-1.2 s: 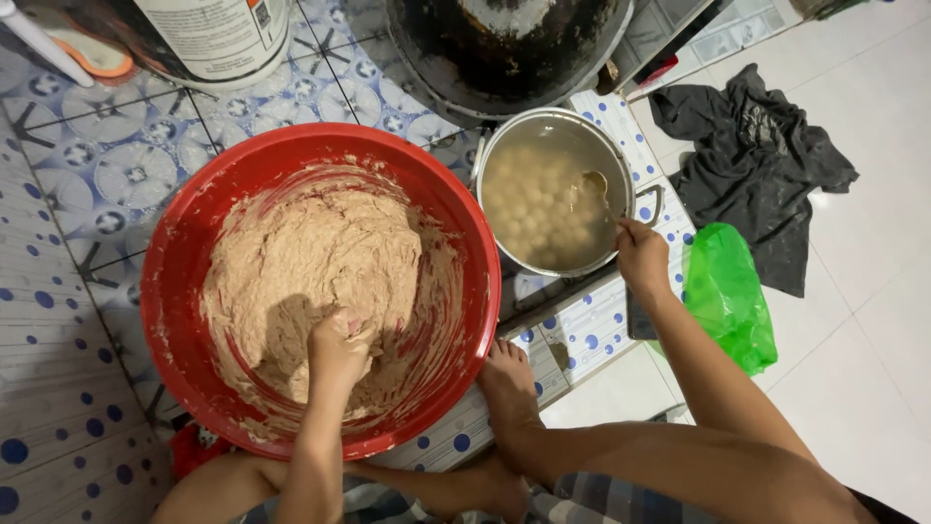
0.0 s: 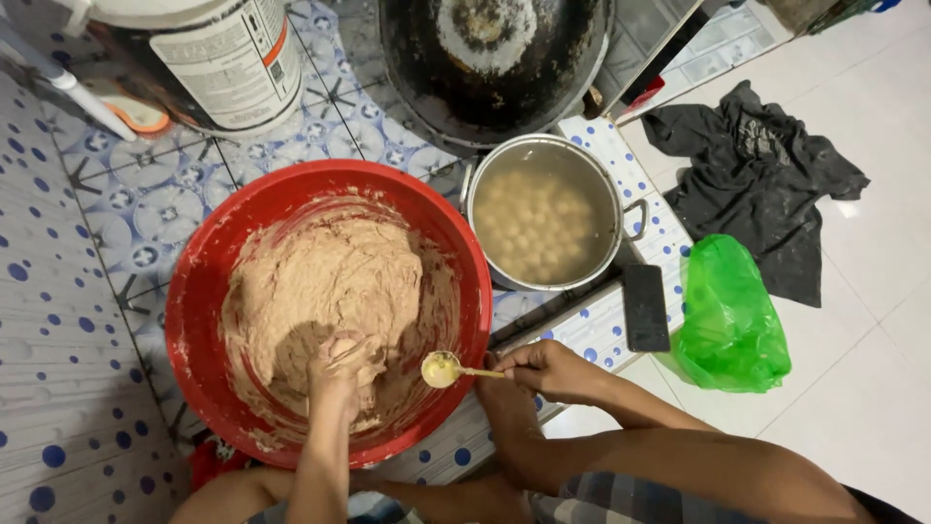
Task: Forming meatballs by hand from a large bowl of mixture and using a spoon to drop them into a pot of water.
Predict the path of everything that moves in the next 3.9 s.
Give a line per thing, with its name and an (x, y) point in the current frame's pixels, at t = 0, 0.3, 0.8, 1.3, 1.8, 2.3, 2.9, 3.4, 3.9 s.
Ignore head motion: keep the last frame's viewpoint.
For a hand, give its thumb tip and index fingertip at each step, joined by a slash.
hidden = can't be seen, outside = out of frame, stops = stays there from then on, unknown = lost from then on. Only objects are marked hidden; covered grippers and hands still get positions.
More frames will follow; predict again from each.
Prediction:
small gold spoon: (458, 370) (459, 357) (457, 353) (459, 351) (612, 226) (615, 375) outside outside (797, 381)
handful of meatball mixture: (345, 349) (346, 345) (346, 345) (334, 341) (329, 398) (361, 443) (357, 427) (367, 386) (414, 394)
left hand: (368, 348)/(348, 344) (373, 343)/(366, 343) (378, 340)/(362, 338) (364, 339)/(346, 346) (335, 385)/(348, 400) (406, 443)/(394, 445) (401, 435)/(395, 431) (399, 398)/(390, 392) (448, 393)/(442, 387)
right hand: (510, 374)/(499, 380) (511, 364)/(499, 368) (510, 361)/(498, 364) (510, 360)/(495, 363) (695, 276)/(664, 274) (757, 435)/(710, 418) outside outside (874, 462)/(831, 436)

